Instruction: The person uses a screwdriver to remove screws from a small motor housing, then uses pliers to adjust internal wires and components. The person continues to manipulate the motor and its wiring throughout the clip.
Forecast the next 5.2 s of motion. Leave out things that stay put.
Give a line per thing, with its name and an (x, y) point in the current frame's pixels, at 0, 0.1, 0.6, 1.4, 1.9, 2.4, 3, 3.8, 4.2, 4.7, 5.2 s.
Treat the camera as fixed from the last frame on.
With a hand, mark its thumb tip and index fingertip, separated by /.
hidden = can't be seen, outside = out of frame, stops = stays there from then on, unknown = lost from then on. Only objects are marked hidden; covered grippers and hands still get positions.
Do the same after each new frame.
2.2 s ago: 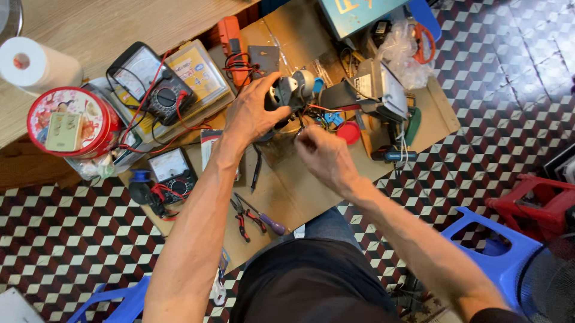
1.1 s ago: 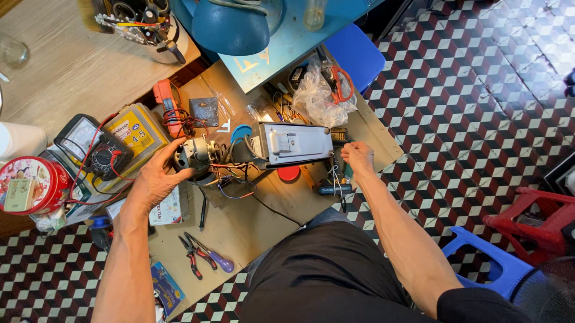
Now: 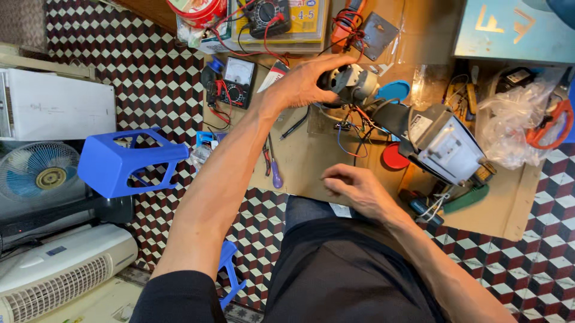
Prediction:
purple-handled screwdriver: (274, 165) (274, 165) (313, 172) (418, 190) (411, 158) (417, 154) (420, 150) (440, 132) (438, 129) (429, 130) (425, 127)
small metal motor with bracket: (354, 83) (356, 80) (357, 82) (349, 90) (349, 93) (349, 89) (349, 80) stops
left hand: (335, 99)/(355, 58) (334, 98)/(353, 59) (334, 97)/(350, 53) (327, 107)/(348, 63) (326, 108)/(344, 69) (330, 112)/(341, 59) (387, 117)/(391, 102) (409, 120)/(407, 99) (412, 117)/(417, 96) (400, 83)/(420, 75) (397, 86)/(407, 76)
right hand: (328, 183)/(324, 183) (295, 168)/(294, 170) (237, 144)/(242, 146) (434, 175)/(440, 181) (425, 130)/(426, 131) (427, 120)/(429, 125) (421, 112)/(422, 117) (436, 103)/(421, 112) (433, 98)/(419, 111) (428, 95)/(411, 110) (425, 97)/(411, 109)

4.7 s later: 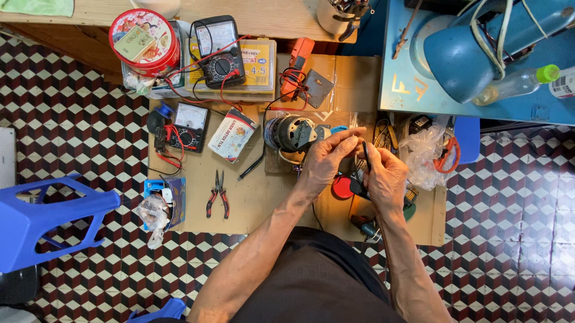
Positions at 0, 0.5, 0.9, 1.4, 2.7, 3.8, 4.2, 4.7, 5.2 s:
purple-handled screwdriver: (368, 164) (366, 163) (365, 162) (365, 163) (370, 153) (372, 148) (385, 148) (392, 152) (392, 154)
left hand: (351, 137)/(363, 130) (348, 138)/(352, 129) (354, 138)/(357, 129) (358, 141)/(362, 134) (365, 143)/(359, 134) (295, 150)/(278, 113) (298, 149)/(277, 114) (308, 153)/(283, 120) (276, 162)/(261, 139)
right hand: (370, 144)/(359, 155) (369, 145)/(359, 154) (368, 145)/(359, 154) (369, 146)/(359, 156) (364, 157)/(374, 128) (366, 157)/(376, 130) (379, 155)/(392, 130) (385, 163)/(400, 138) (385, 164)/(399, 140)

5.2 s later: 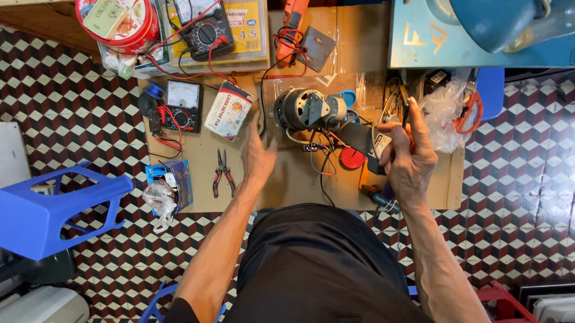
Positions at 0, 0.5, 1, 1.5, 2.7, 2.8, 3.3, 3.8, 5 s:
purple-handled screwdriver: (405, 118) (394, 125) (391, 130) (394, 138) (400, 136) (401, 137) (403, 140) (408, 138) (406, 136)
small metal motor with bracket: (323, 109) (323, 109) (323, 109) (323, 109) hidden hidden hidden (359, 92) (319, 111)
left hand: (277, 136)/(258, 112) (361, 135)/(363, 120) (385, 113)/(387, 106) (365, 90)/(368, 89) (314, 82)/(315, 70) (346, 88)/(346, 72) (336, 105)/(330, 101) (346, 87)/(348, 78) (304, 126)/(320, 89)
right hand: (398, 131)/(413, 101) (390, 136)/(398, 107) (386, 135)/(408, 102) (384, 145)/(405, 117) (420, 153)/(419, 147) (422, 153)/(419, 147) (421, 157)/(420, 152) (426, 156)/(423, 152) (425, 153)/(423, 147)

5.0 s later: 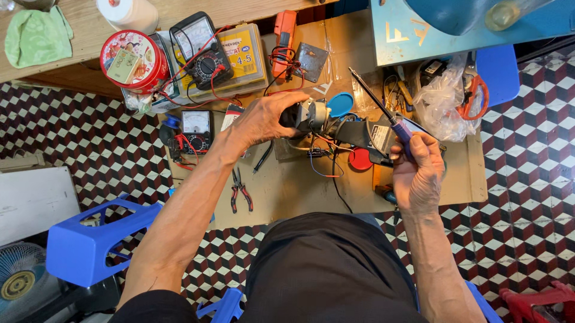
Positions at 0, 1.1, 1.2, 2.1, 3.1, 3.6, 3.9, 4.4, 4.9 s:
purple-handled screwdriver: (397, 127) (385, 185) (385, 184) (378, 182) (361, 170) (355, 168) (351, 168) (334, 147) (331, 126)
right hand: (419, 140)/(417, 135) (408, 200)/(407, 195) (407, 199)/(406, 194) (401, 197)/(401, 191) (375, 180)/(378, 178) (369, 178)/(374, 175) (362, 178)/(370, 175) (339, 158)/(345, 145) (332, 131)/(343, 116)

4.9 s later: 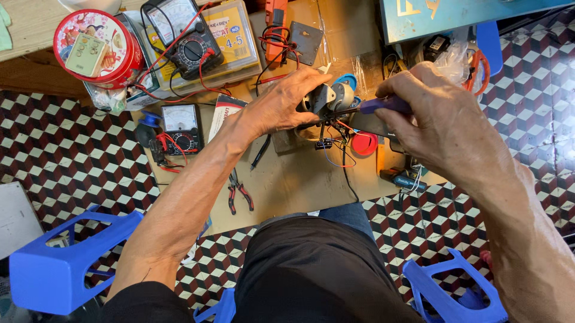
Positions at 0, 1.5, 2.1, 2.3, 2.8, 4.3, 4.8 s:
purple-handled screwdriver: (370, 107) (376, 101) (379, 99) (383, 93) (376, 87) (384, 91) (379, 101)
small metal motor with bracket: (332, 97) (334, 90) (336, 88) (334, 84) (334, 78) (338, 82) (333, 90)
left hand: (314, 120)/(329, 76) (317, 114)/(328, 76) (317, 109)/(328, 72) (322, 103)/(330, 62) (319, 100)/(330, 60) (322, 102)/(332, 65) (319, 113)/(328, 73)
right hand: (372, 113)/(384, 94) (383, 87)/(407, 71) (386, 85)/(400, 71) (398, 82)/(410, 58) (397, 66)/(406, 50) (411, 59)/(425, 58) (388, 88)/(404, 61)

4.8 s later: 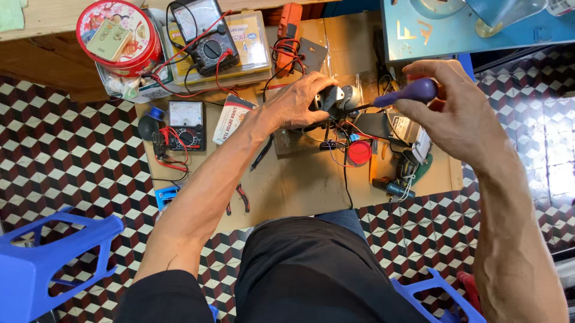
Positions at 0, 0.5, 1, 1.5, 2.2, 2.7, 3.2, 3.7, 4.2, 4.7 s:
purple-handled screwdriver: (388, 100) (390, 112) (391, 113) (360, 139) (370, 136) (396, 124) (399, 109) (412, 113) (417, 116) (395, 114)
small metal motor with bracket: (339, 98) (338, 103) (339, 103) (336, 107) (338, 108) (336, 108) (330, 111) (333, 114) (337, 109) (337, 106)
left hand: (325, 118)/(336, 83) (324, 123)/(336, 85) (324, 123)/(333, 87) (324, 123)/(330, 92) (324, 123)/(330, 90) (324, 122)/(330, 90) (323, 128)/(332, 93) (324, 130)/(332, 96) (325, 127)/(333, 93) (323, 123)/(333, 89)
right hand: (398, 87)/(409, 69) (395, 102)/(409, 88) (381, 136)/(403, 97) (369, 164)/(367, 141) (384, 159)/(380, 141) (390, 139)/(393, 100) (386, 117)/(398, 80) (396, 114)/(415, 94) (401, 122)/(420, 92) (395, 108)/(411, 86)

